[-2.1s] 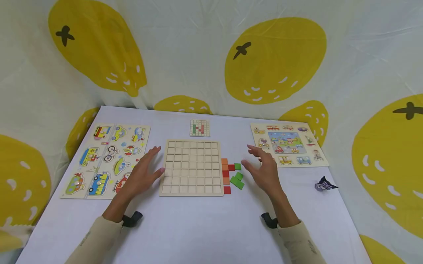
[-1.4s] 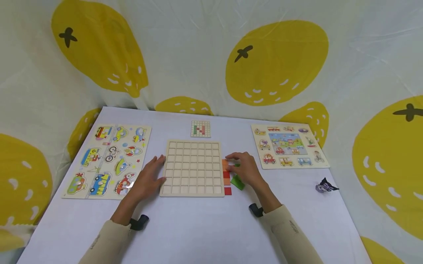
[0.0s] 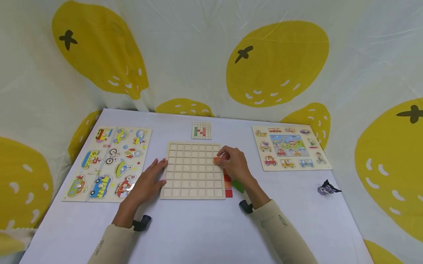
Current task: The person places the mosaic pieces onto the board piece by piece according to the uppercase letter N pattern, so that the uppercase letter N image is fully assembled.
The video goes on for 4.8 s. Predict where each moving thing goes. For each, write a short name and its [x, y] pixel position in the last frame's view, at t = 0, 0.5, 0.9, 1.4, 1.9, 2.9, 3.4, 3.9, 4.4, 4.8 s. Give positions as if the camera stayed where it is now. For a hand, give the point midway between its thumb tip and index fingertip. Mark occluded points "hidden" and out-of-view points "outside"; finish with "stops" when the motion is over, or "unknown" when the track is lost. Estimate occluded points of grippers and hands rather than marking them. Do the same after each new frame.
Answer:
orange square tile: [217, 161] [205, 160] [202, 160] stops
orange square tile: hidden hidden hidden hidden hidden [226, 171] [227, 169] [215, 168] [206, 167] [202, 168]
right hand: [221, 159] [210, 159] [208, 159] [207, 161] [221, 161] [229, 171] [228, 168] [219, 167] [211, 167] [208, 168]

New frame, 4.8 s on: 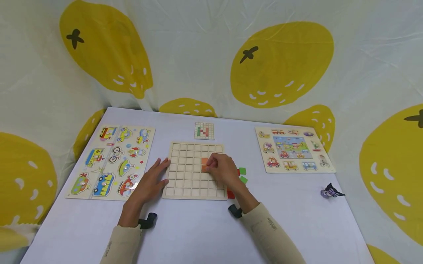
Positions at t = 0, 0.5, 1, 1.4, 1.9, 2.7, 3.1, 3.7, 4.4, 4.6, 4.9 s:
orange square tile: [230, 187] [230, 187] [230, 187] [230, 187] [230, 187] [231, 188] [233, 191] [234, 191] [227, 186] [222, 184] [217, 182]
right hand: [211, 168] [210, 168] [212, 167] [223, 165] [234, 179] [236, 186] [236, 190] [235, 192] [232, 186] [228, 184] [222, 181]

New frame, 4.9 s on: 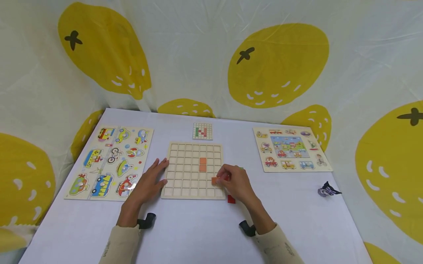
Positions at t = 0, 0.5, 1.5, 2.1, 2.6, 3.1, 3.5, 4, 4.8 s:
orange square tile: [215, 181] [205, 177] stops
red square tile: hidden hidden hidden hidden [228, 178] [229, 180] [228, 179] [214, 183] [202, 183]
right hand: [220, 180] [212, 176] [208, 175] [224, 171] [231, 178] [231, 182] [231, 180] [219, 182] [208, 182]

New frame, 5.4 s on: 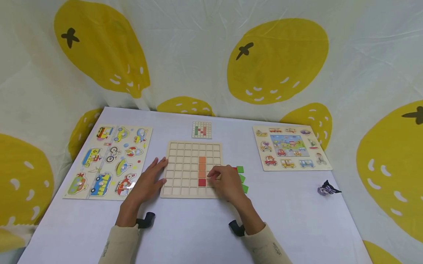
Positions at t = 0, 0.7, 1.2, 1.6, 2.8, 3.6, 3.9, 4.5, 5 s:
red square tile: hidden [231, 198] [231, 198] [229, 193] [200, 176] [194, 175] stops
right hand: [212, 180] [233, 197] [234, 200] [232, 193] [206, 175] [199, 173] [203, 173] [232, 171] [236, 171]

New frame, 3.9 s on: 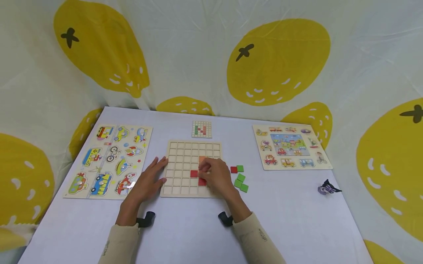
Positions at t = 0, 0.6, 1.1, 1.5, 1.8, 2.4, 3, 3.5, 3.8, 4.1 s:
red square tile: [234, 169] [234, 169] [233, 169] [233, 169] [231, 169] [214, 168] [197, 166] [188, 166] stops
right hand: [203, 172] [232, 171] [236, 170] [233, 172] [231, 172] [219, 168] [202, 166] [193, 165] stops

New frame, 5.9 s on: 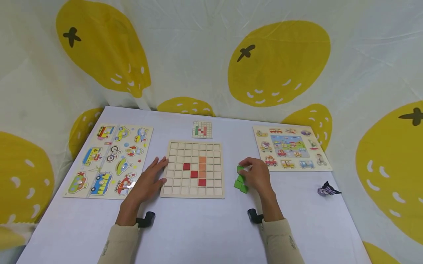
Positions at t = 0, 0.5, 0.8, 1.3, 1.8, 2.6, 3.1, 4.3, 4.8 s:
green square tile: [240, 169] [239, 168] [234, 168] [222, 165] [206, 162] [185, 159] [179, 159] stops
right hand: [244, 169] [242, 169] [238, 167] [227, 164] [212, 161] [191, 159] [185, 158] [217, 168] [242, 177]

